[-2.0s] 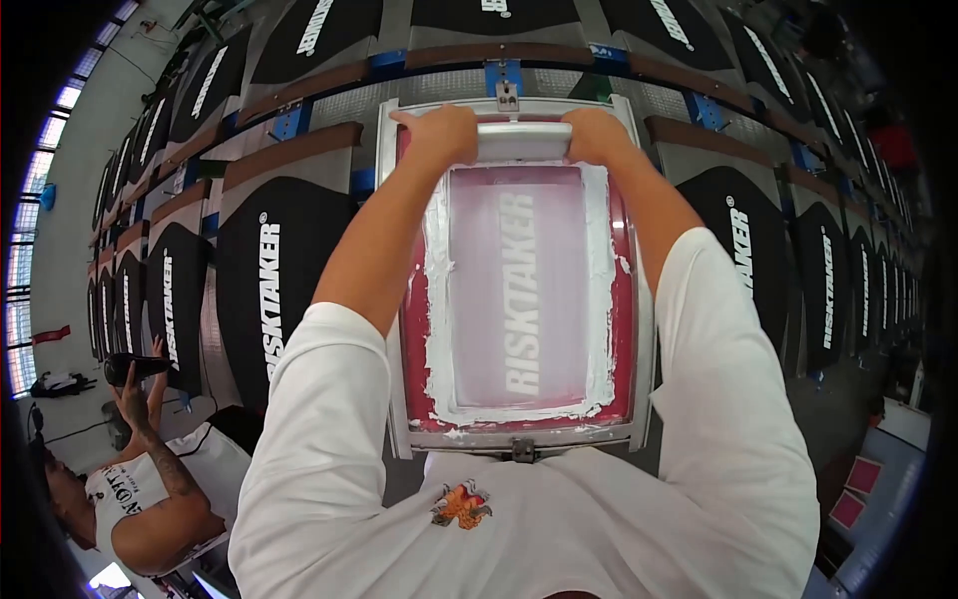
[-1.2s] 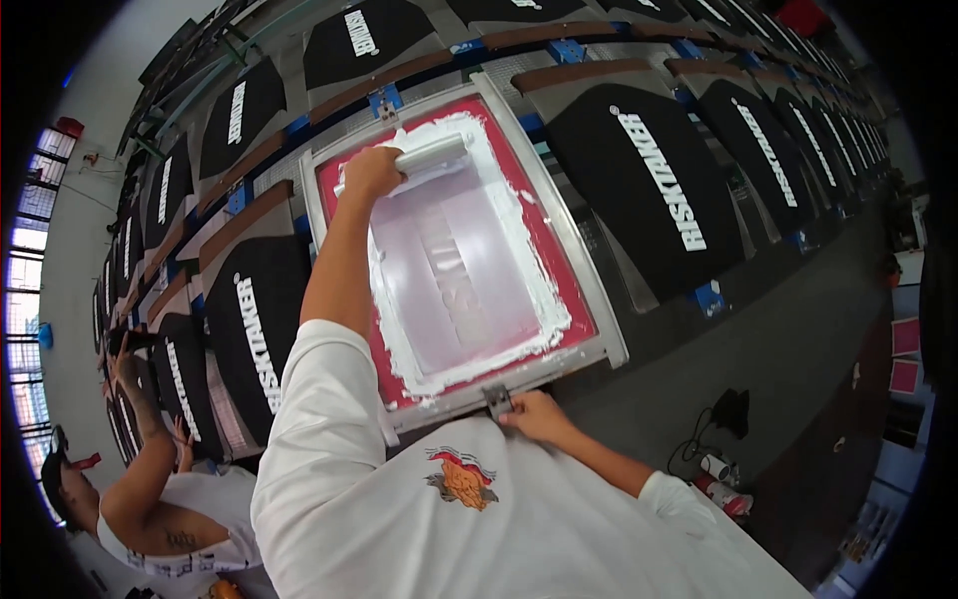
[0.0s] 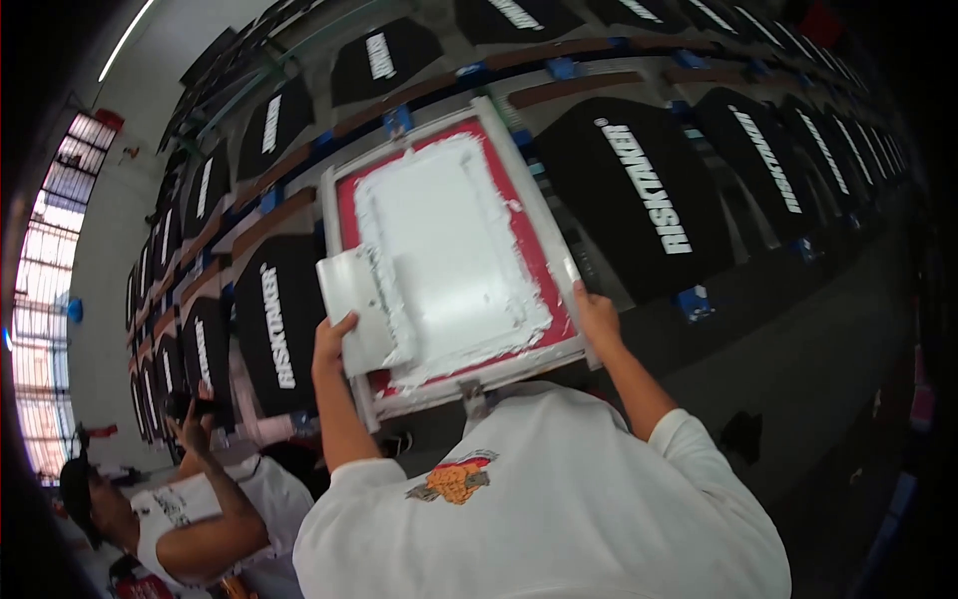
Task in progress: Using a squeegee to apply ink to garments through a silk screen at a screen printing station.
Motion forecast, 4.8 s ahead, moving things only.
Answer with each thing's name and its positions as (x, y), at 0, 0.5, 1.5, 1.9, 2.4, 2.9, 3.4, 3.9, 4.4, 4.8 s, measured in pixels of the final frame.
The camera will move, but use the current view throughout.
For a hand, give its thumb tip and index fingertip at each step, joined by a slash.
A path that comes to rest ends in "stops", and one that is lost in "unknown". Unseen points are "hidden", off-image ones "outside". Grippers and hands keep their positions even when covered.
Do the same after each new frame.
metal-handled squeegee: (361, 310) (517, 237) (604, 101) (637, 171) (678, 264) (667, 255) (668, 244) (606, 117) (650, 208) (607, 100)
red silk screen with aluminum frame: (445, 252) (607, 203) (637, 190) (635, 192) (653, 187) (647, 168) stops
left hand: (355, 314)/(356, 309) (516, 234)/(505, 234) (589, 118)/(582, 103) (615, 177)/(625, 159) (659, 275)/(666, 256) (625, 268)/(631, 258) (623, 242)/(626, 235) (575, 127)/(574, 122) (614, 221)/(619, 216) (577, 110)/(571, 103)
right hand: (575, 284)/(580, 303) (723, 250)/(713, 273) (696, 334)/(692, 338) (687, 329)/(690, 330) (706, 306)/(700, 289) (696, 234)/(696, 236) (701, 233)/(691, 225) (643, 121)/(635, 115) (683, 200)/(678, 197) (634, 109)/(625, 89)

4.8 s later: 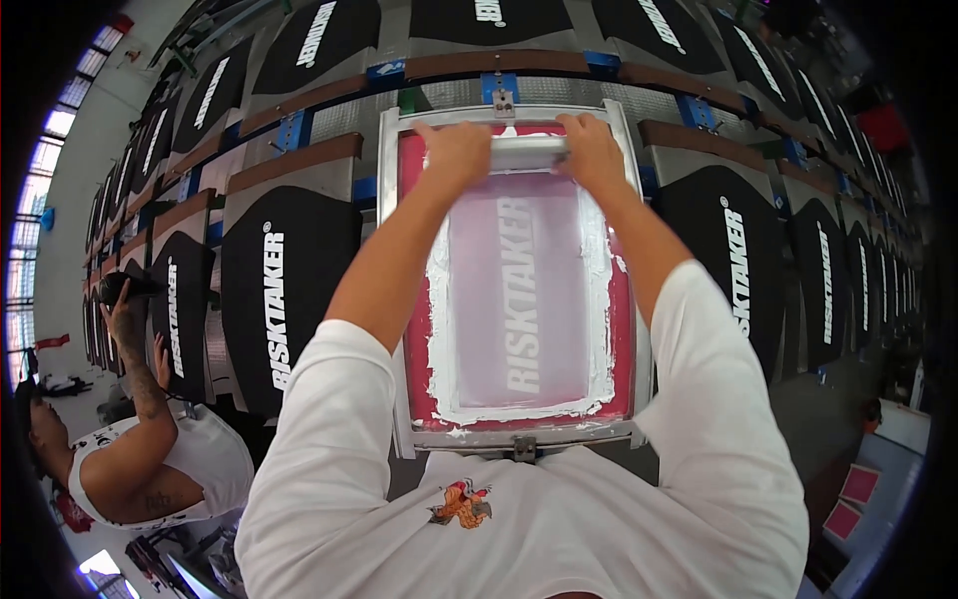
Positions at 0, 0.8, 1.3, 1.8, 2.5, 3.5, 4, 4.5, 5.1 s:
metal-handled squeegee: (527, 151) (502, 227) (514, 371) (399, 311) (646, 305) (726, 169) (749, 303) (740, 367) (728, 386)
red silk screen with aluminum frame: (519, 280) (515, 280) (520, 276) (513, 276) (716, 282) (706, 272) (714, 273) (714, 266) (733, 274)
left hand: (477, 158)/(475, 147) (487, 241)/(494, 219) (500, 391)/(485, 369) (390, 317)/(386, 309) (649, 309)/(629, 299) (711, 182)/(715, 162) (733, 311)/(744, 294) (725, 380)/(735, 361) (695, 392)/(701, 389)
right hand: (563, 170)/(562, 139) (511, 449)/(519, 446) (508, 437)/(512, 426) (632, 355)/(630, 356) (774, 357)/(758, 361) (710, 426)/(704, 424) (712, 415)/(707, 411) (710, 408)/(703, 404) (751, 370)/(754, 374)

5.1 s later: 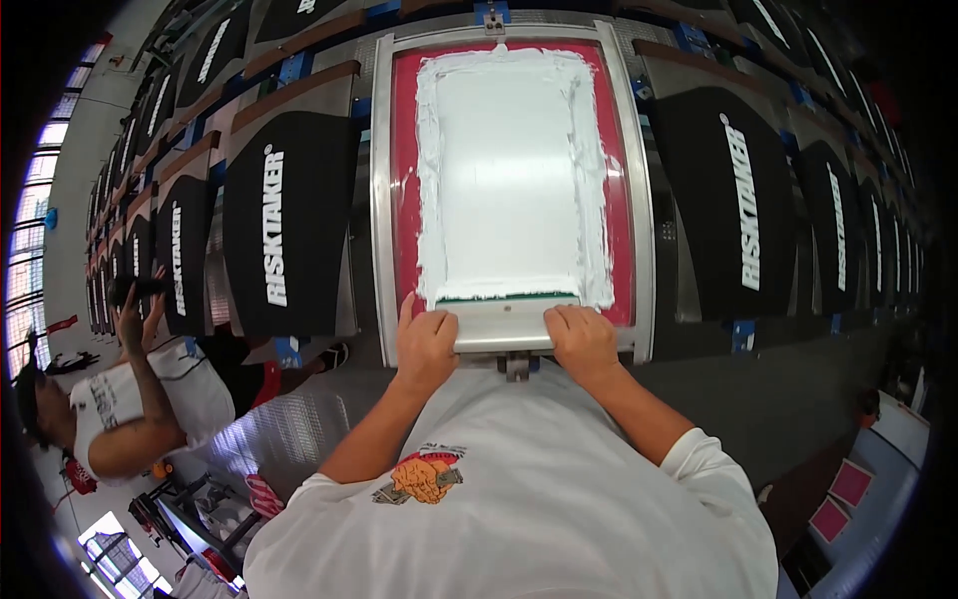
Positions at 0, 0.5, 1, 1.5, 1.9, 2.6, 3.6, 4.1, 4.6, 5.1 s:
metal-handled squeegee: (506, 323) (508, 213) (511, 86) (515, 270) (515, 65) (514, 68) (391, 212) (426, 208) (439, 191) (440, 198)
red silk screen with aluminum frame: (510, 180) (510, 180) (510, 180) (510, 180) (510, 180) (514, 193) (518, 188) (578, 189) (580, 189) (565, 181)
left hand: (448, 322)/(450, 318) (448, 223)/(452, 202) (461, 100)/(464, 90) (455, 278)/(462, 268) (465, 77)/(466, 65) (491, 77)/(497, 54) (393, 212)/(387, 212) (416, 218)/(415, 210) (431, 196)/(433, 190) (435, 203)/(433, 195)
right hand: (560, 310)/(562, 315) (576, 213)/(568, 207) (568, 95)/(563, 91) (575, 262)/(568, 261) (564, 77)/(556, 53) (510, 379)/(517, 378) (640, 294)/(646, 291) (699, 303)/(680, 308) (702, 302)/(689, 309) (692, 316)/(700, 314)

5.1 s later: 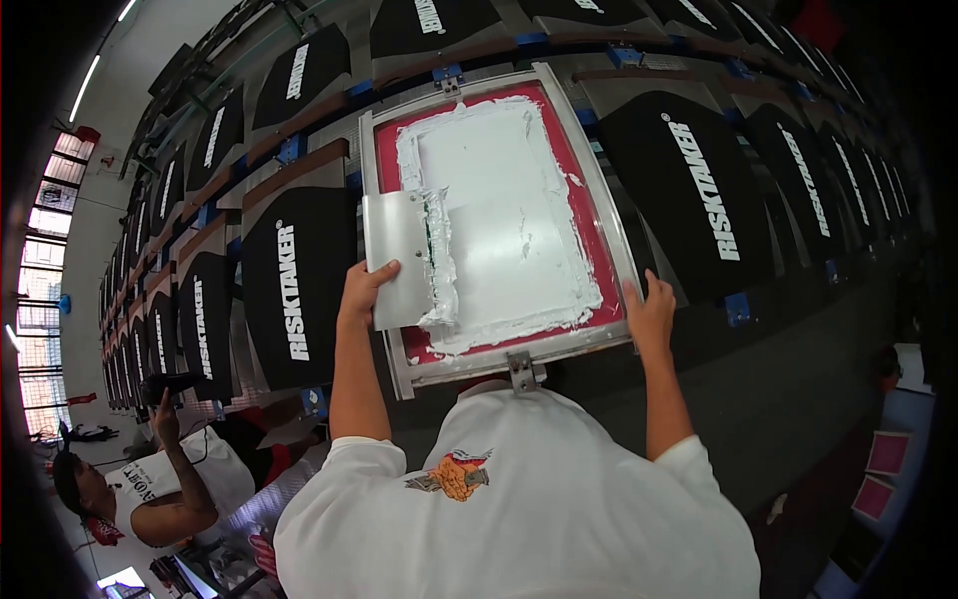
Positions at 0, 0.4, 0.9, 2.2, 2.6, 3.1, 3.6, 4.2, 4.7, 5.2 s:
metal-handled squeegee: (400, 259) (463, 109) (479, 160) (399, 171) (454, 121) (493, 238) (508, 324) (473, 158) (485, 205) (516, 345)
left hand: (396, 262)/(393, 260) (442, 135)/(444, 119) (447, 134)/(470, 133) (402, 171)/(390, 174) (438, 145)/(436, 129) (457, 258)/(474, 236) (462, 344)/(477, 324) (425, 176)/(424, 168) (436, 220)/(440, 216) (455, 354)/(462, 339)
right hand: (622, 284)/(632, 284) (524, 402)/(527, 400) (522, 401)/(525, 399) (520, 394)/(523, 396) (525, 398)/(528, 396) (524, 389)/(525, 385) (549, 317)/(545, 298) (521, 157)/(516, 150) (537, 195)/(527, 189) (572, 331)/(557, 317)

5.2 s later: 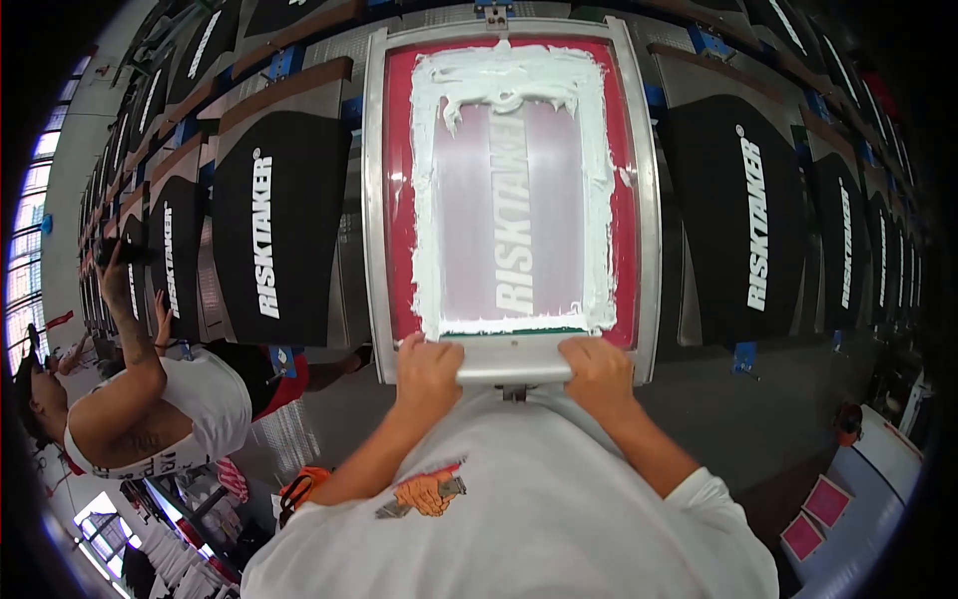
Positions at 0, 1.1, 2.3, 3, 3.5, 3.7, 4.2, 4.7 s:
metal-handled squeegee: (513, 356) (510, 39) (383, 231) (623, 220) (669, 228) (688, 212) (735, 166) (763, 314)
red silk screen with aluminum frame: (510, 195) (514, 195) (507, 205) (724, 230) (740, 216) (742, 219) (729, 217) (743, 219)
left hand: (445, 352)/(456, 339) (490, 59)/(496, 32) (378, 230)/(372, 226) (622, 221)/(602, 208) (676, 228)/(657, 218) (697, 216)/(676, 199) (718, 162)/(734, 151) (747, 325)/(758, 304)
right hand: (576, 352)/(564, 334) (512, 403)/(515, 405) (636, 307)/(653, 298) (775, 322)/(759, 324) (790, 288)/(778, 292) (795, 307)/(794, 303) (722, 383)/(719, 383) (718, 365)/(712, 362)

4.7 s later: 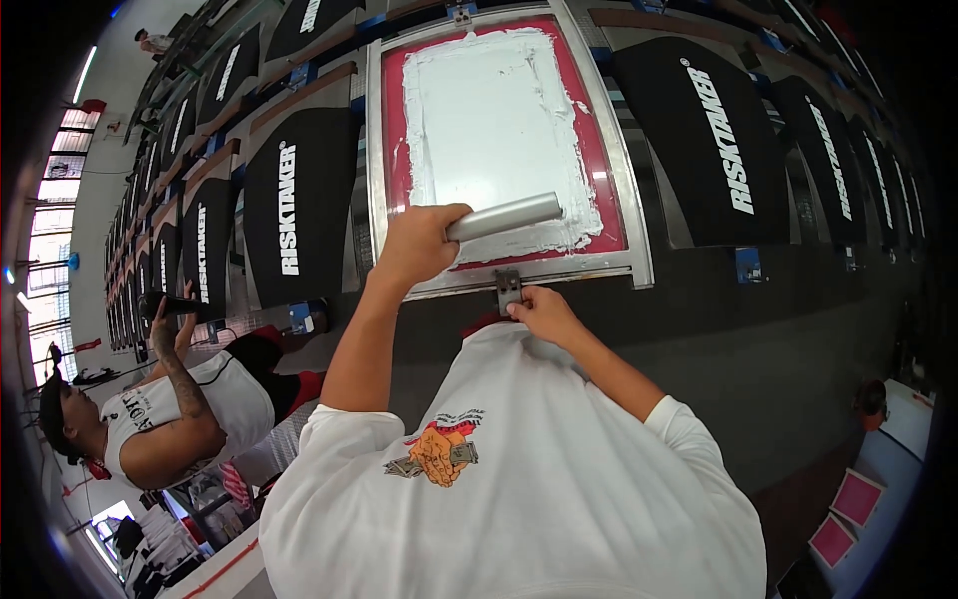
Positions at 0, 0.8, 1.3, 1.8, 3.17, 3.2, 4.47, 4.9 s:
metal-handled squeegee: (486, 223) (484, 172) (502, 264) (479, 75) (475, 29) (477, 33) (392, 190) (476, 146)
red silk screen with aluminum frame: (494, 144) (481, 132) (481, 132) (481, 132) (497, 149) (498, 151) (498, 144) (620, 119)
left hand: (450, 238)/(469, 214) (432, 185)/(434, 183) (442, 265)/(447, 258) (438, 94)/(435, 82) (461, 44)/(459, 23) (462, 47)/(461, 27) (383, 191)/(385, 193) (479, 147)/(473, 149)
right hand: (510, 307)/(517, 308) (535, 158)/(536, 160) (559, 243)/(550, 241) (532, 83)/(531, 74) (515, 329)/(523, 334) (512, 333)/(522, 336) (635, 210)/(631, 229) (729, 218)/(716, 232)

